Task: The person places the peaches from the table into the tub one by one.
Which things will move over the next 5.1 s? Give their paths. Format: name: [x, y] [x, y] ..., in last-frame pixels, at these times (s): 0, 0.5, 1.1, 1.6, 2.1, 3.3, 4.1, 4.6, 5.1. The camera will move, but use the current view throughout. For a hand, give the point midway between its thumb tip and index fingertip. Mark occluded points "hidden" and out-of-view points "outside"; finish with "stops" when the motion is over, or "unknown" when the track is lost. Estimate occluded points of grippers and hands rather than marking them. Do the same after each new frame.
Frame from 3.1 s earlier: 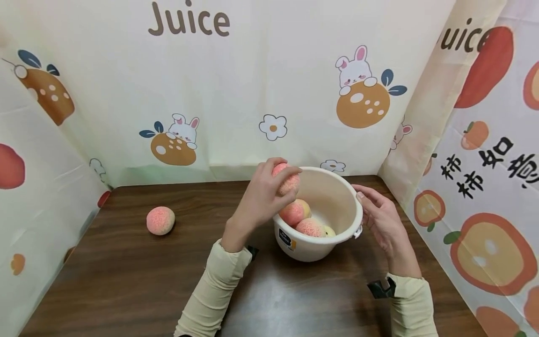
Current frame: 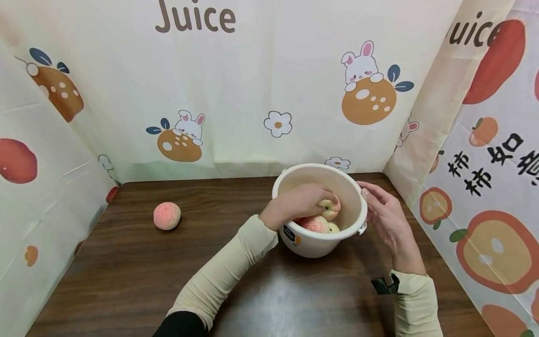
left hand: [331, 207] [332, 208] [321, 201] [299, 196] [266, 183] [181, 190] [178, 204] [175, 205] [178, 200]

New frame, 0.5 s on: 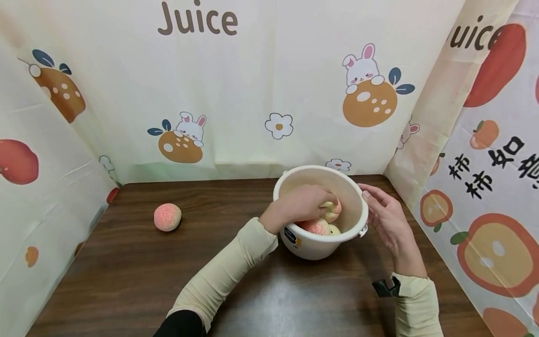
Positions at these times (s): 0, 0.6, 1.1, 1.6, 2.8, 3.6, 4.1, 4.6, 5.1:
pink and yellow peach: [168, 217] [168, 217] [168, 217] [168, 217] hidden [173, 211] [173, 212] [175, 210] [184, 201]
left hand: [333, 209] [322, 203] [300, 197] [267, 185] [182, 191] [178, 205] [175, 206] [178, 201] [187, 192]

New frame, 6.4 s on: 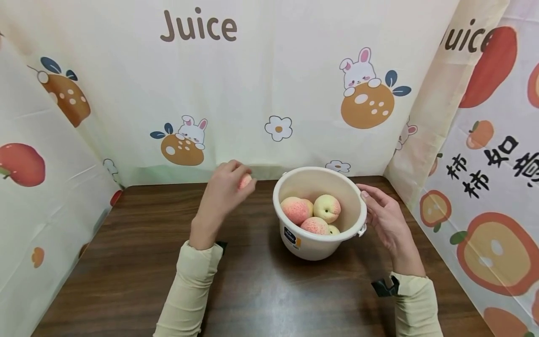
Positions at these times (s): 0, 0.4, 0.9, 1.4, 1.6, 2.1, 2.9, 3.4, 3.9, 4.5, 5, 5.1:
pink and yellow peach: [243, 182] [272, 176] [296, 178] [317, 186] [321, 188] [326, 197] [326, 201] [325, 202] stops
left hand: [251, 178] [281, 175] [304, 178] [326, 187] [330, 189] [336, 198] [339, 196] [331, 187] [310, 189] [285, 188] [277, 193] [277, 193]

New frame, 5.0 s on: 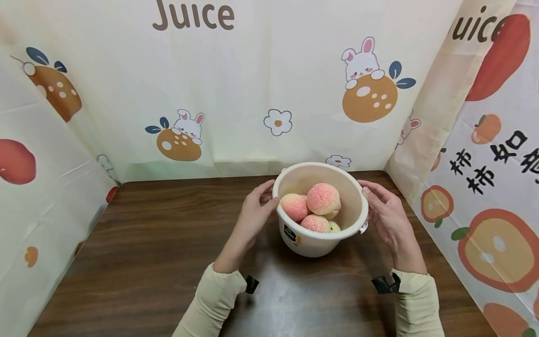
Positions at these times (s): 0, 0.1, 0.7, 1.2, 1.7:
pink and yellow peach: [333, 212] [333, 212] [326, 206] [306, 202] [293, 195]
pink and yellow peach: [323, 199] [323, 199] [314, 197] [293, 192] [281, 184]
white plastic tub: [320, 210] [320, 210] [310, 207] [288, 203] [275, 196]
left hand: [277, 190] [277, 190] [268, 189] [247, 183] [235, 175]
right hand: [362, 186] [361, 186] [352, 185] [330, 180] [317, 174]

